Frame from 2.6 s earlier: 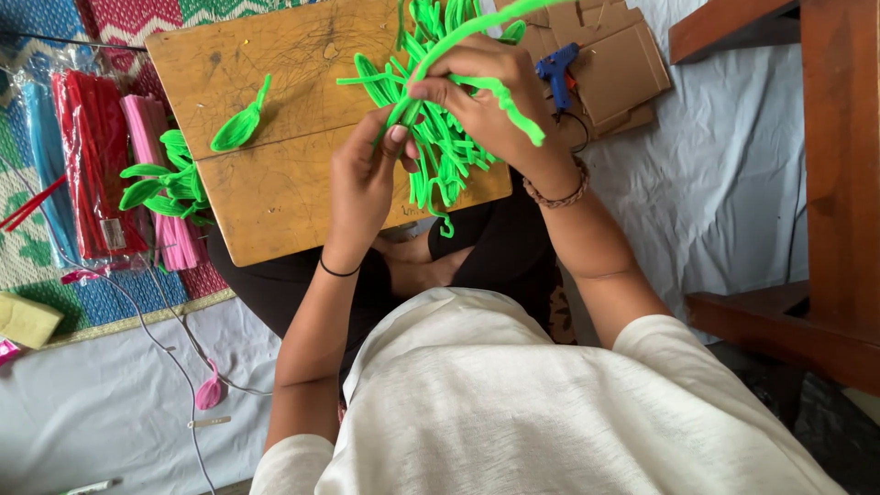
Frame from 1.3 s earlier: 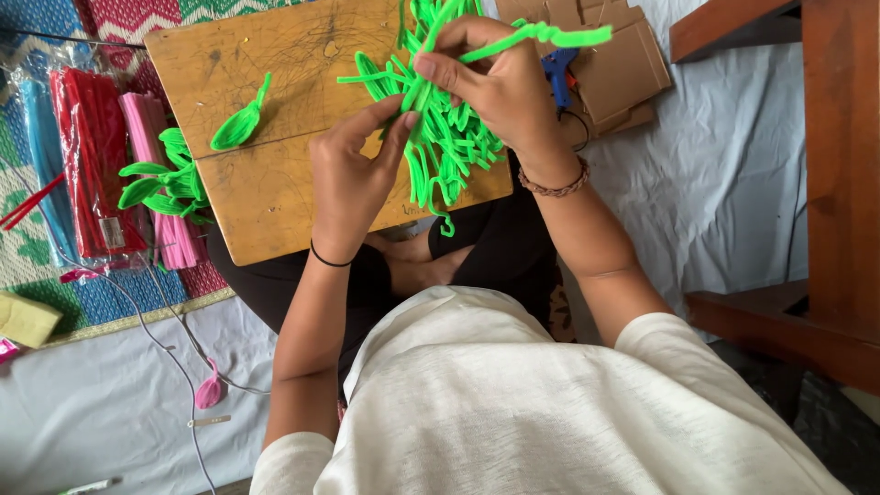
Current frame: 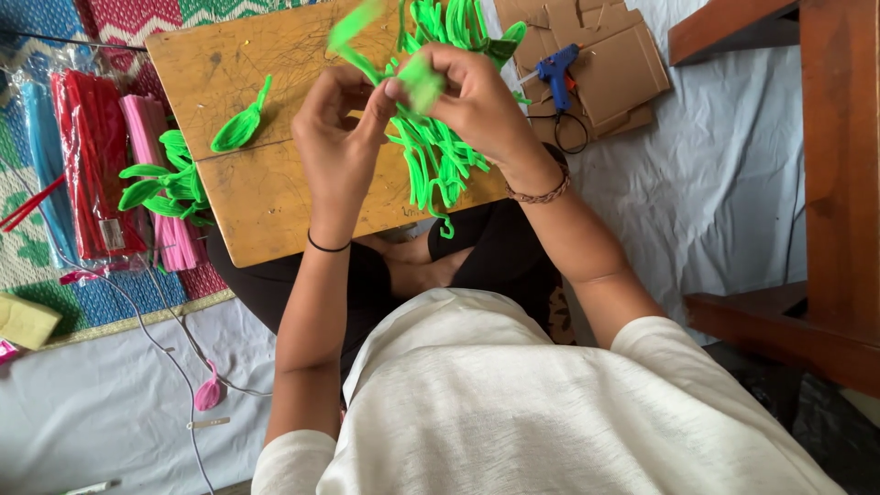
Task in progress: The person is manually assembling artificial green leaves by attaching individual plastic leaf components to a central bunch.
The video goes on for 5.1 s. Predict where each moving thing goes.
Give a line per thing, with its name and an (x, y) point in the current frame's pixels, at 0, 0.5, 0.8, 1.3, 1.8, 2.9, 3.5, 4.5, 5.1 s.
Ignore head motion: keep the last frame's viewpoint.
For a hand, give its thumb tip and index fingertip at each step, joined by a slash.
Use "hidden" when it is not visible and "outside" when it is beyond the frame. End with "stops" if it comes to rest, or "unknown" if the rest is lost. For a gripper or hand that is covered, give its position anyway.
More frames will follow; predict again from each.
green pipe-cleaner leaf: (389, 91) (396, 102) (396, 106) (387, 101) (378, 96) (403, 110) (406, 116) (405, 121) (409, 111)
left hand: (399, 87)/(379, 90) (389, 85)/(381, 90) (383, 82)/(377, 91) (369, 75)/(357, 83) (358, 70)/(347, 76) (408, 115)/(393, 100) (409, 128)/(396, 120) (406, 129)/(406, 123) (416, 122)/(415, 111)
right hand: (395, 94)/(399, 91) (400, 110)/(405, 91) (401, 106)/(400, 87) (402, 125)/(391, 99) (399, 117)/(397, 95) (408, 81)/(408, 76) (409, 83)/(409, 74) (397, 110)/(399, 99) (410, 84)/(412, 86)

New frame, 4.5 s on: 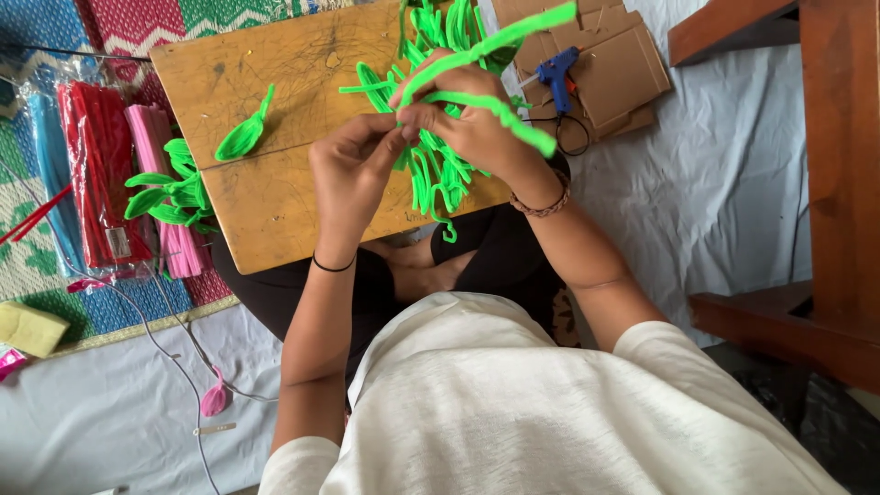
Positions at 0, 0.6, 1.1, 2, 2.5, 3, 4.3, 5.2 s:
green pipe-cleaner leaf: (404, 127) (408, 117) (403, 116) (393, 132) (398, 129) (382, 128) (400, 149) (408, 144)
left hand: (406, 134)/(406, 128) (415, 127)/(414, 117) (406, 105)/(411, 105) (401, 121)/(403, 126) (415, 133)/(412, 126) (403, 127)/(391, 132) (418, 156)/(404, 161) (396, 128)/(390, 121)
right hand: (396, 116)/(398, 106) (409, 90)/(411, 92) (409, 86)/(411, 79) (419, 101)/(394, 100) (416, 107)/(409, 109) (430, 101)/(424, 57) (413, 140)/(437, 132) (396, 119)/(412, 101)

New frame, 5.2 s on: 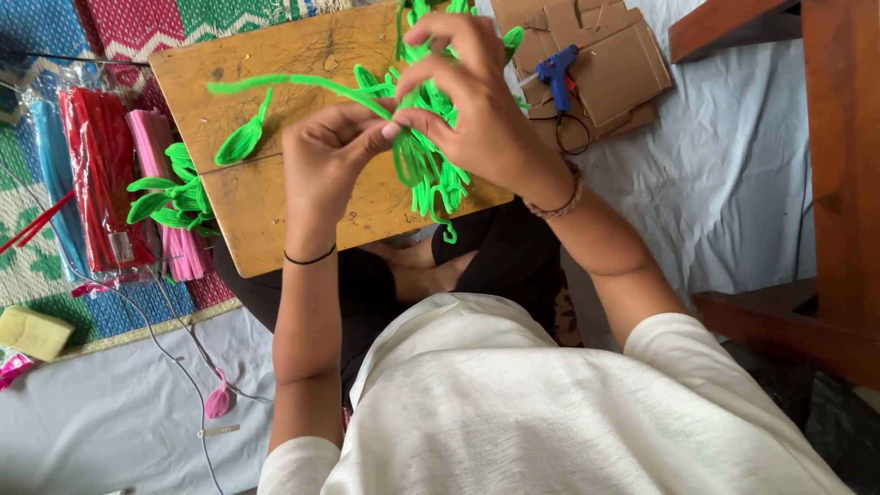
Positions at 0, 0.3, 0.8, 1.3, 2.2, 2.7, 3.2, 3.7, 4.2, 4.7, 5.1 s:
green pipe-cleaner leaf: (403, 144) (370, 114) (366, 111) (362, 101) (364, 99) (362, 95) (370, 103) (371, 106) (374, 113) (368, 113) (365, 110)
left hand: (391, 129)/(385, 122) (329, 84)/(320, 65) (310, 77)/(302, 52) (312, 77)/(298, 55) (314, 82)/(304, 59) (313, 84)/(299, 63) (348, 86)/(340, 73) (341, 80)/(341, 84) (348, 82)/(339, 85) (332, 82)/(336, 87) (321, 82)/(321, 82)
right hand: (391, 120)/(406, 102) (405, 113)/(409, 98) (412, 126)/(401, 103) (398, 129)/(403, 108) (399, 115)/(382, 102) (406, 102)/(385, 99) (402, 110)/(390, 99) (398, 114)/(392, 79) (395, 128)/(398, 112) (396, 128)/(394, 144) (388, 125)/(404, 135)

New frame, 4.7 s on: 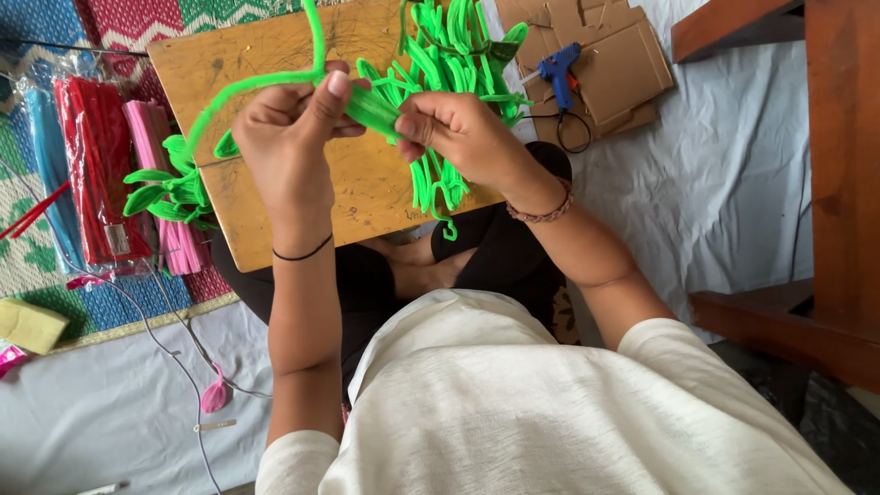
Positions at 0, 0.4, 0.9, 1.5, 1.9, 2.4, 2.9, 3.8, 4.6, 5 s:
green pipe-cleaner leaf: (370, 110) (368, 107) (375, 109) (370, 115) (368, 116) (382, 130) (395, 131) (371, 97) (362, 109) (361, 120)
left hand: (335, 79)/(338, 84) (323, 78)/(323, 78) (379, 96)/(365, 88) (387, 115)/(375, 107) (389, 115)/(370, 113) (378, 112)/(375, 88) (391, 121)/(385, 102) (361, 92)/(352, 87) (321, 90)/(351, 57) (321, 92)/(338, 89)
right hand: (398, 125)/(396, 142) (391, 123)/(406, 133) (392, 84)/(385, 56) (397, 87)/(390, 67) (392, 103)/(384, 85) (403, 99)/(386, 93) (392, 99)/(382, 91) (393, 126)/(381, 94) (393, 142)/(387, 153) (392, 148)/(386, 161)

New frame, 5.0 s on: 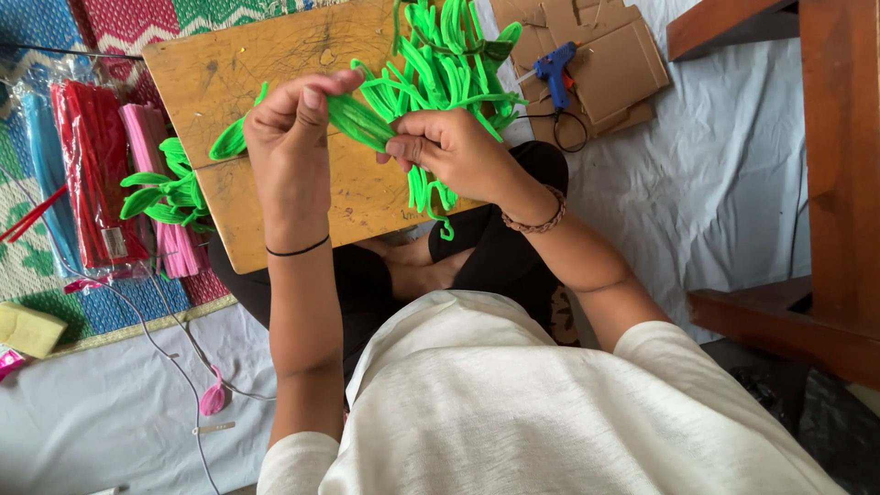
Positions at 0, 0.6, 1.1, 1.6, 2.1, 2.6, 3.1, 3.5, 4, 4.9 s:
green pipe-cleaner leaf: (357, 121) (354, 108) (343, 79) (348, 82) (337, 82) (324, 83) (317, 81) (322, 92) (341, 98) (345, 103)
left hand: (317, 93)/(334, 89) (309, 97)/(336, 65) (357, 89)/(339, 77) (394, 109)/(371, 67) (373, 94)/(360, 82) (362, 91)/(349, 77) (351, 92)/(344, 74) (370, 98)/(355, 87) (387, 115)/(374, 101) (378, 118)/(376, 108)
right hand: (390, 149)/(384, 162) (390, 143)/(382, 150) (379, 134)/(382, 104) (385, 111)/(394, 118) (402, 105)/(381, 115) (402, 109)/(404, 81) (386, 107)/(391, 96) (388, 108)/(394, 99) (403, 124)/(411, 107) (392, 106)/(401, 91)

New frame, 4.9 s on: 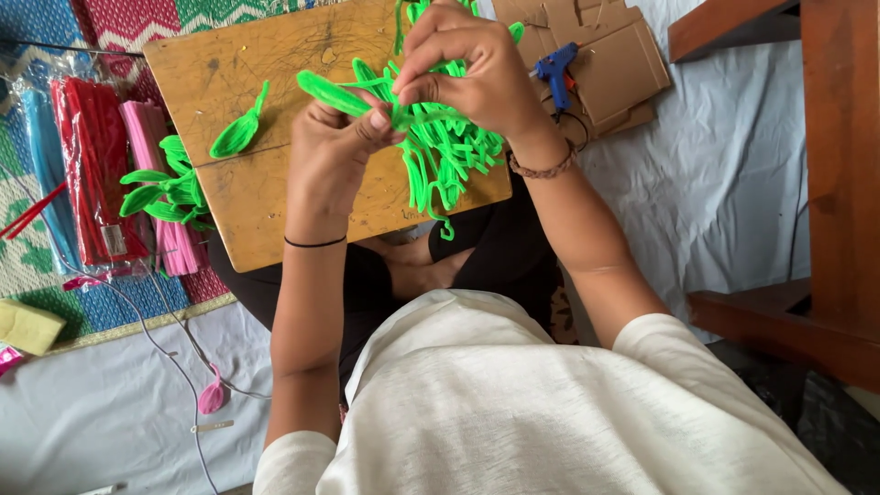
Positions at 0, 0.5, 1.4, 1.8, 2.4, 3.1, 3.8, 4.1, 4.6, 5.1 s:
green pipe-cleaner leaf: (346, 100) (335, 100) (357, 152) (337, 112) (368, 105) (324, 134) (332, 97) (329, 99) (332, 118) (354, 140)
left hand: (379, 116)/(378, 106) (351, 98)/(354, 91) (370, 113)/(371, 115) (377, 94)/(379, 98) (372, 108)/(379, 99) (369, 97)/(357, 100) (367, 92)/(359, 90) (366, 94)/(358, 89) (397, 130)/(371, 119) (408, 160)/(387, 153)
right hand: (394, 104)/(402, 89) (388, 98)/(398, 92) (385, 125)/(389, 116) (394, 92)/(399, 94) (399, 112)/(413, 112) (384, 115)/(391, 100) (393, 94)/(397, 86) (391, 89)/(389, 88) (400, 146)/(404, 130) (410, 173)/(419, 153)

